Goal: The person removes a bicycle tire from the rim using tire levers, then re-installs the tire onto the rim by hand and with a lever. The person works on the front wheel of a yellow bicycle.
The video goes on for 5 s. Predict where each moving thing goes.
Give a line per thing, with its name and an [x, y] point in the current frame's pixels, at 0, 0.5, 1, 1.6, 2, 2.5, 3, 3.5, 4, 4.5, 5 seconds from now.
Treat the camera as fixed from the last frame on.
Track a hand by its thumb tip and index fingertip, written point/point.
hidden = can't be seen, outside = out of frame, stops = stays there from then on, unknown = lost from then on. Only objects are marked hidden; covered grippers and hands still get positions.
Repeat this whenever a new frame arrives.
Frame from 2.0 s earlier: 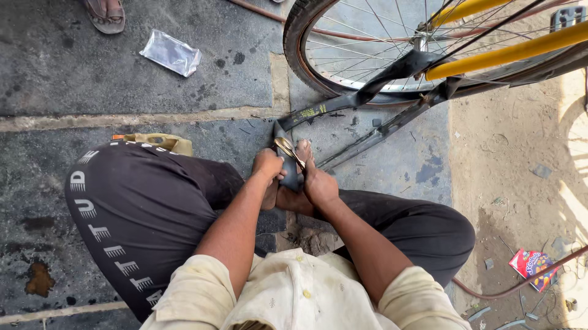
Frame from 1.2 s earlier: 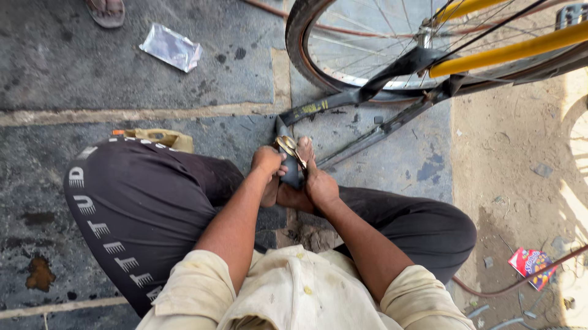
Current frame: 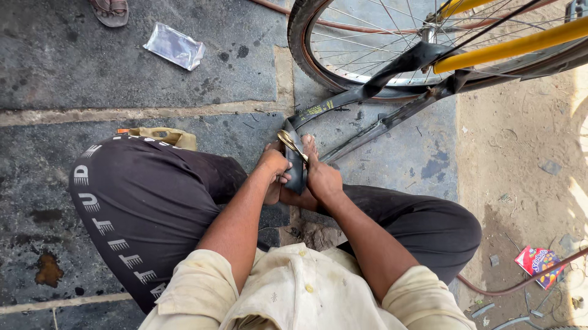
left hand: [290, 162]/[286, 146] [287, 163]/[292, 158] [287, 161]/[290, 158] [283, 160]/[288, 154] [281, 159]/[284, 157] [280, 158]/[284, 155] [282, 158]/[287, 155] [279, 156]/[282, 157] [280, 155]/[285, 157] [286, 152]/[285, 156] [289, 152]/[285, 155]

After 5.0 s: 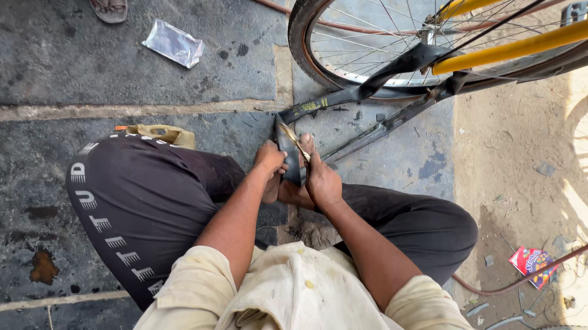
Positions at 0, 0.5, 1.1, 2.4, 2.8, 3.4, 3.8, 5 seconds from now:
brass-handled scissors: [297, 144] [292, 144] [290, 145] [291, 153] [292, 145] [293, 145] [297, 142] [314, 125]
black rubber inner tube: [345, 96] [347, 95] [347, 96] [347, 97] [348, 96] [349, 97] [348, 96] [342, 111]
left hand: [288, 151]/[284, 154] [290, 148]/[289, 149] [290, 151]/[289, 154] [282, 161]/[282, 153] [279, 160]/[282, 151] [280, 159]/[286, 157] [291, 152]/[290, 148] [304, 180]/[276, 161]
right hand: [312, 169]/[314, 156] [307, 165]/[311, 161] [310, 167]/[311, 160] [306, 170]/[308, 160] [309, 166]/[310, 159] [310, 165]/[311, 154] [297, 162]/[306, 150] [310, 158]/[301, 141]

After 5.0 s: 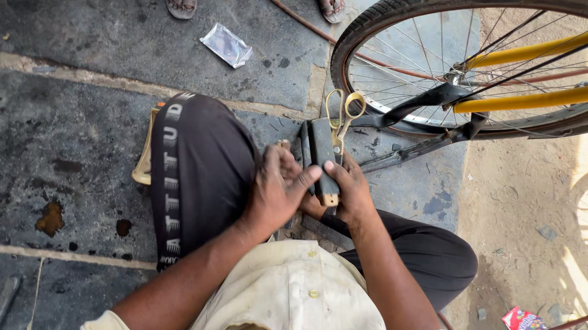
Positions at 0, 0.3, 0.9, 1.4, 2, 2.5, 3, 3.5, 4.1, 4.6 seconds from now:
brass-handled scissors: [340, 133] [338, 127] [137, 109] [171, 146] hidden hidden hidden hidden hidden hidden
black rubber inner tube: [369, 120] [369, 120] [379, 130] [370, 120] [343, 89] [330, 53] [319, 58] [430, 18] [454, 20] [455, 19]
wooden block with dark wrapping: [323, 163] [321, 183] [149, 137] hidden hidden hidden hidden hidden hidden hidden
left hand: [323, 177]/[300, 157] [312, 160]/[347, 145] [145, 105]/[154, 114] [189, 154]/[172, 159] [142, 85]/[191, 95] [188, 47]/[250, 47] [198, 24]/[213, 37] outside outside outside
right hand: [330, 161]/[324, 147] [354, 159]/[337, 156] [360, 152]/[362, 145] [294, 179]/[308, 171] [226, 130]/[254, 79] [407, 145]/[405, 144] [467, 112]/[473, 105] [531, 108]/[535, 107] [587, 158]/outside outside

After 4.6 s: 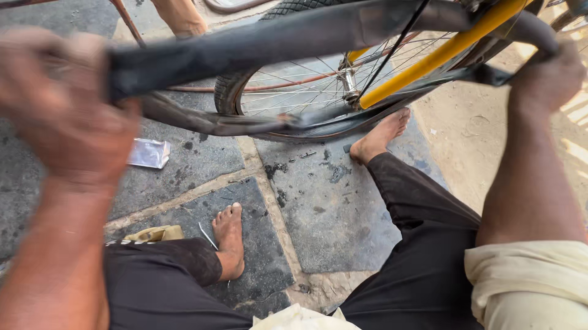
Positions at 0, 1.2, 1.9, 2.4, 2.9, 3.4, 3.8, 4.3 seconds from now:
black rubber inner tube: [308, 35] [300, 60] [307, 23] [345, 56] [350, 70] [327, 74] [353, 66] [338, 55]
left hand: [123, 65]/[96, 63] [172, 79]/[124, 68] [167, 68]/[149, 83] [197, 113]/[180, 88] [280, 141]/[254, 119] [291, 164]/[255, 119] [294, 130]/[302, 88] [286, 130]/[253, 104]
right hand: [552, 47]/[548, 47] [460, 49]/[459, 45] [461, 61]/[504, 31] [510, 73]/[499, 78] [464, 119]/[471, 126] [363, 54]/[312, 56] [357, 52]/[306, 55] [381, 37]/[327, 35]

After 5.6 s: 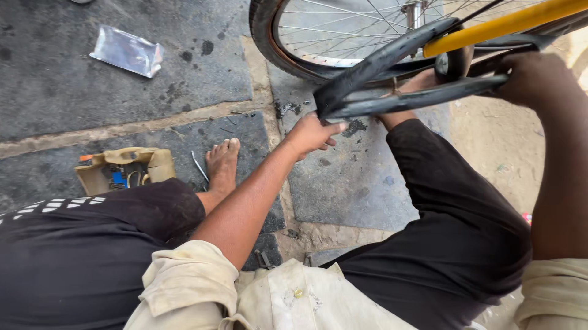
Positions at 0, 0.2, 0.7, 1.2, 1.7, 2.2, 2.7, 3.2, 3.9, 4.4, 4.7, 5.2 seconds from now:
black rubber inner tube: [409, 50] [419, 51] [411, 25] stops
bicycle front wheel with tire: [413, 16] [413, 16] [416, 19] [418, 24] [416, 29] [416, 29] [414, 30] [417, 19] [420, 18] [422, 16] [417, 28] [423, 26]
left hand: [342, 129]/[335, 121] [303, 115]/[297, 107] [297, 47]/[234, 7] [299, 26]/outside [288, 47]/outside [289, 50]/outside [294, 45]/outside outside outside [270, 12]/outside [219, 12]/outside [222, 34]/outside
right hand: [482, 91]/[497, 78] [481, 135]/[495, 112] [374, 130]/[373, 126] [308, 111]/[313, 87] [269, 95]/[276, 70] [285, 97]/[283, 74] [290, 95]/[288, 75] outside [273, 51]/[273, 50] [406, 14]/outside [270, 82]/[273, 73] [298, 66]/[306, 62]

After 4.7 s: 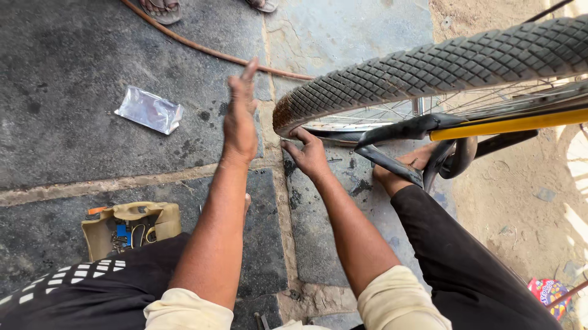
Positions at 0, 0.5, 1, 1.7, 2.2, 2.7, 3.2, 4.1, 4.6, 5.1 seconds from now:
bicycle front wheel with tire: [418, 103] [423, 101] [444, 95] [407, 99] [398, 96] [470, 101] [417, 99] [417, 103] [422, 102] [393, 96]
left hand: [242, 88]/[251, 64] [241, 102]/[209, 66] [234, 88]/[230, 69] [263, 100]/[260, 72] [252, 94]/[255, 85] [257, 93]/[257, 68] [271, 98]/[277, 74] [265, 97]/[275, 75] [251, 101]/[265, 88] [273, 117]/[243, 75]
right hand: [281, 141]/[284, 133] [308, 129]/[315, 125] [469, 73]/[447, 59] [265, 134]/[268, 122] [250, 115]/[256, 107] [449, 71]/[431, 63] [345, 117]/[339, 109] [275, 142]/[282, 137] [295, 112]/[298, 103] [278, 148]/[278, 129]

